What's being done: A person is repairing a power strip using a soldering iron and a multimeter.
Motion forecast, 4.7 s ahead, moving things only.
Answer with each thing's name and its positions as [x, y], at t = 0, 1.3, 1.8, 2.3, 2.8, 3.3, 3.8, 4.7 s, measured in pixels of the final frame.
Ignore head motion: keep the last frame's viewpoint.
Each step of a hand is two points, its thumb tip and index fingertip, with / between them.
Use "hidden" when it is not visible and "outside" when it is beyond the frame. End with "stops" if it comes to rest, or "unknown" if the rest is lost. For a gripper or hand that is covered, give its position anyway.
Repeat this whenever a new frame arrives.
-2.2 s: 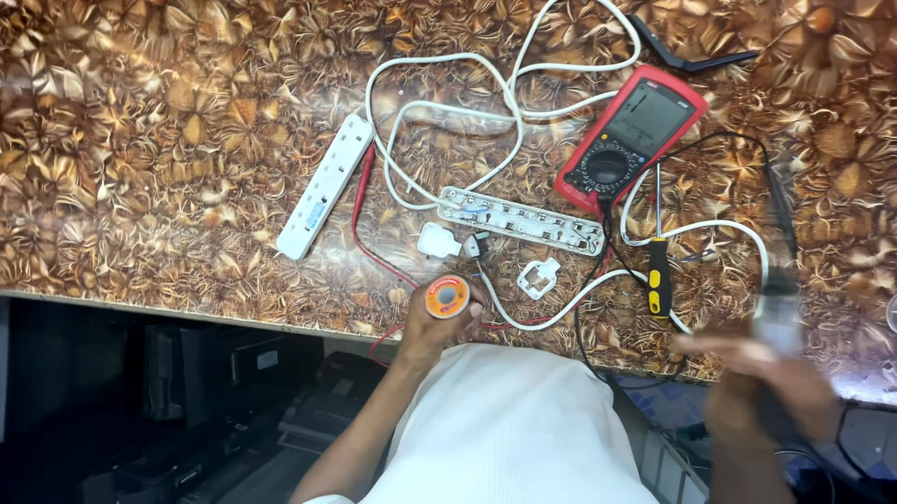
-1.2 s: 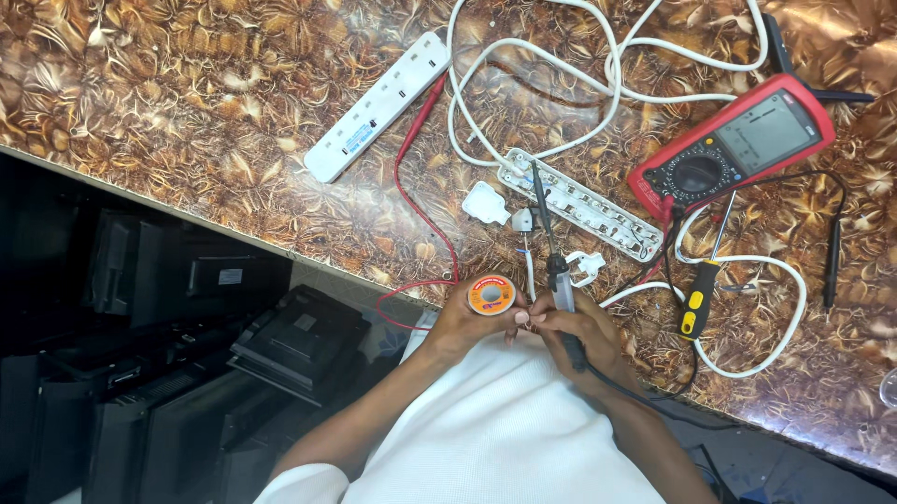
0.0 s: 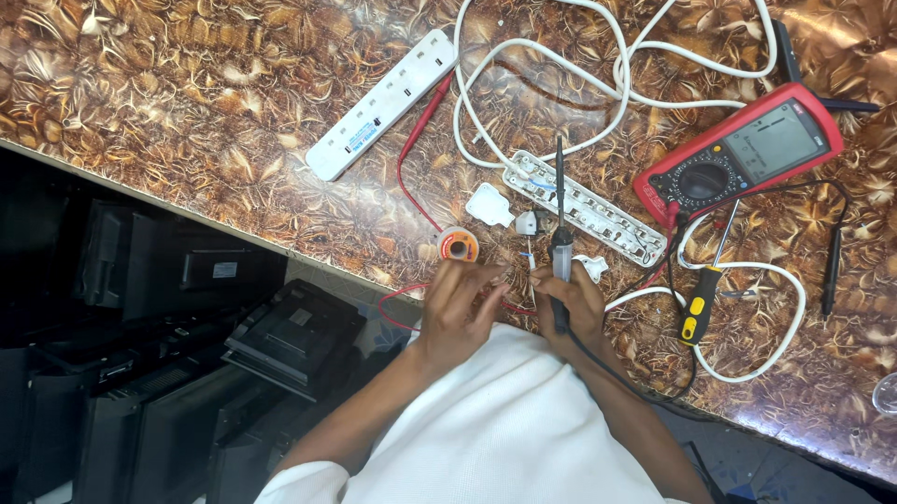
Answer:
soldering iron: [562, 258] [570, 237] [572, 240] [584, 245] [606, 239] [584, 244] [577, 245] [593, 237]
left hand: [507, 285]/[502, 267] [526, 264]/[535, 269] [531, 263]/[538, 268] [539, 265]/[544, 276] [542, 265]/[544, 272] [546, 266]/[547, 270] [541, 261]/[543, 268] [547, 266]/[548, 270]
right hand: [536, 283]/[533, 287] [548, 259]/[547, 261] [549, 260]/[547, 263] [558, 262]/[560, 272] [575, 257]/[576, 267] [557, 267]/[557, 271] [552, 263]/[549, 263] [572, 258]/[569, 263]

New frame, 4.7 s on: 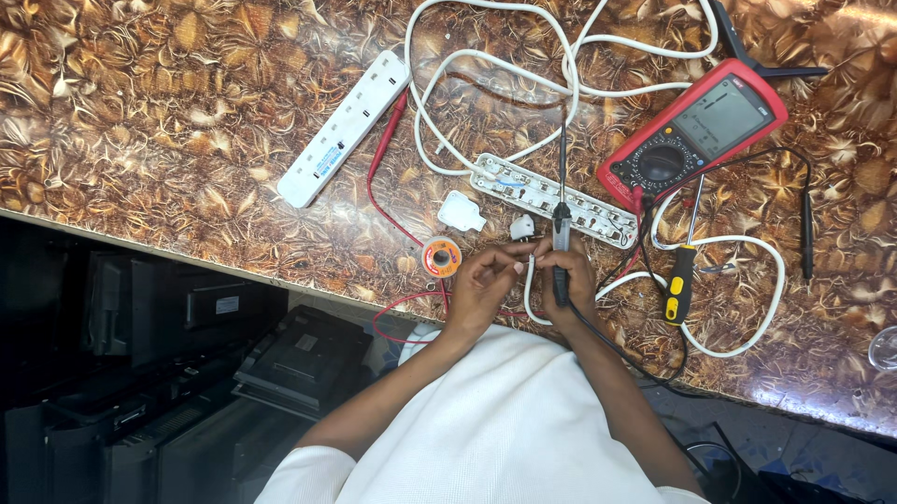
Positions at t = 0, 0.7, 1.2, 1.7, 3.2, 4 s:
soldering iron: [562, 232] [618, 274] [554, 244] [578, 252] [608, 336] [608, 336]
right hand: [544, 255]/[541, 260] [602, 296]/[614, 279] [531, 262]/[528, 252] [543, 266]/[553, 267] [598, 341]/[609, 343] [599, 331]/[605, 329]

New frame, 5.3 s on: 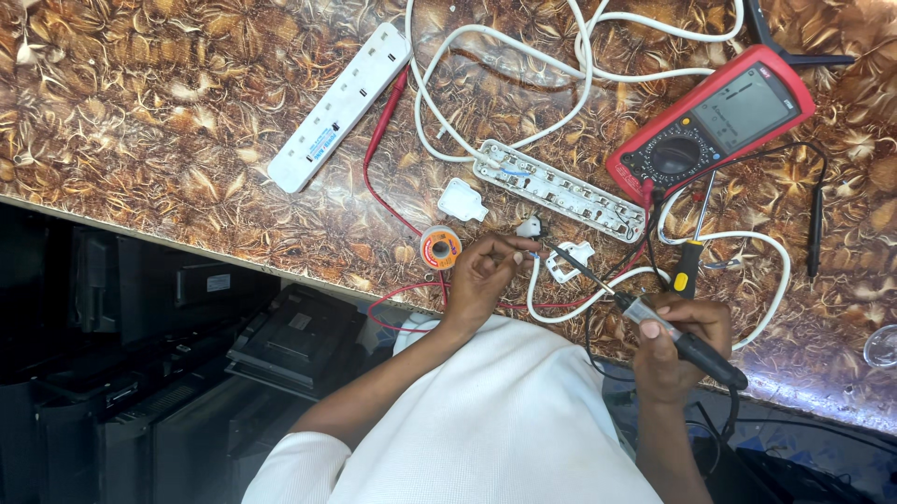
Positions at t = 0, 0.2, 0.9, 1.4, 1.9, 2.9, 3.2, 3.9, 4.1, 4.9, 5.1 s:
soldering iron: [643, 315] [642, 311] [632, 298] [632, 298] [631, 298] [625, 318] [613, 333] [597, 333] stops
right hand: [653, 316]/[668, 312] [651, 311]/[666, 311] [645, 294]/[653, 293] [644, 294]/[652, 295] [642, 294]/[652, 294] [626, 315]/[641, 310] [606, 345]/[607, 349] [586, 342]/[597, 355] stops

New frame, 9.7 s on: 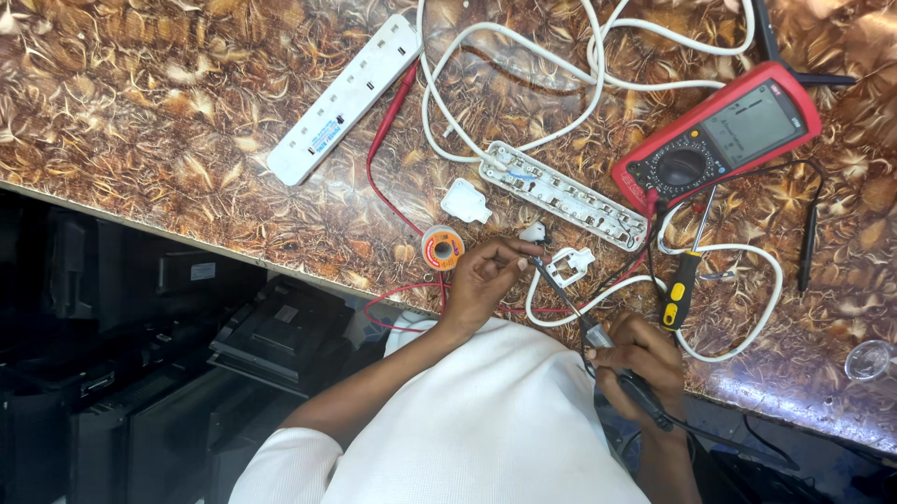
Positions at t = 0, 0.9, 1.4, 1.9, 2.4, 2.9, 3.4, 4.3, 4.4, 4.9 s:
right hand: [596, 348]/[593, 356] [595, 346]/[590, 357] [596, 349]/[600, 355] [606, 341]/[614, 338] [602, 344]/[607, 344] [601, 348]/[604, 348] [599, 348]/[602, 351] [596, 347]/[599, 353] [593, 346]/[599, 351] [597, 345]/[603, 345]

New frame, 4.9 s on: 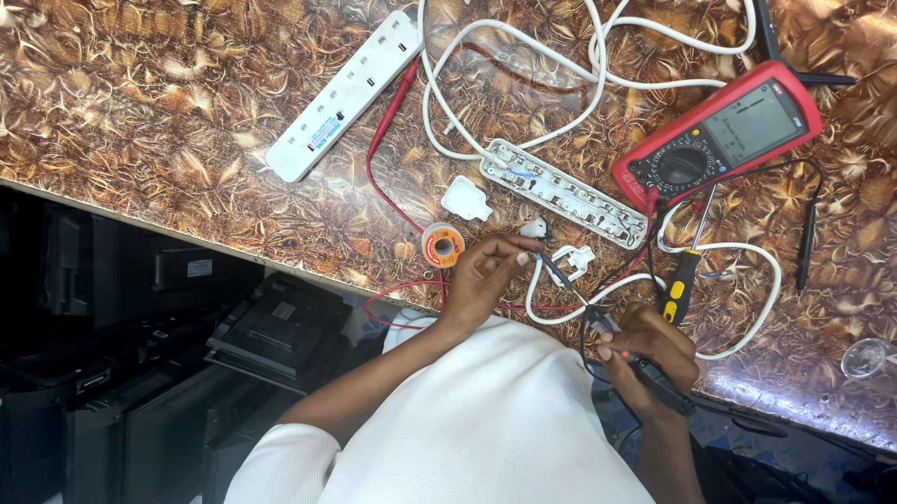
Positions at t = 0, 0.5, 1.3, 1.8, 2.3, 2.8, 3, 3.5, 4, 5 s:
soldering iron: [611, 332] [613, 334] [614, 332] [629, 256] [612, 231] [607, 233] [605, 234] stops
left hand: [524, 258]/[525, 266] [504, 279]/[508, 282] [493, 273]/[497, 268] [478, 246]/[492, 241] stops
right hand: [599, 345]/[605, 345] [602, 343]/[607, 345] [602, 335]/[610, 328] [644, 264]/[648, 254] [632, 214]/[629, 217] [624, 219]/[622, 222] [621, 218]/[617, 222] [621, 223]/[618, 223] [620, 225]/[618, 225] [614, 226]/[612, 226]

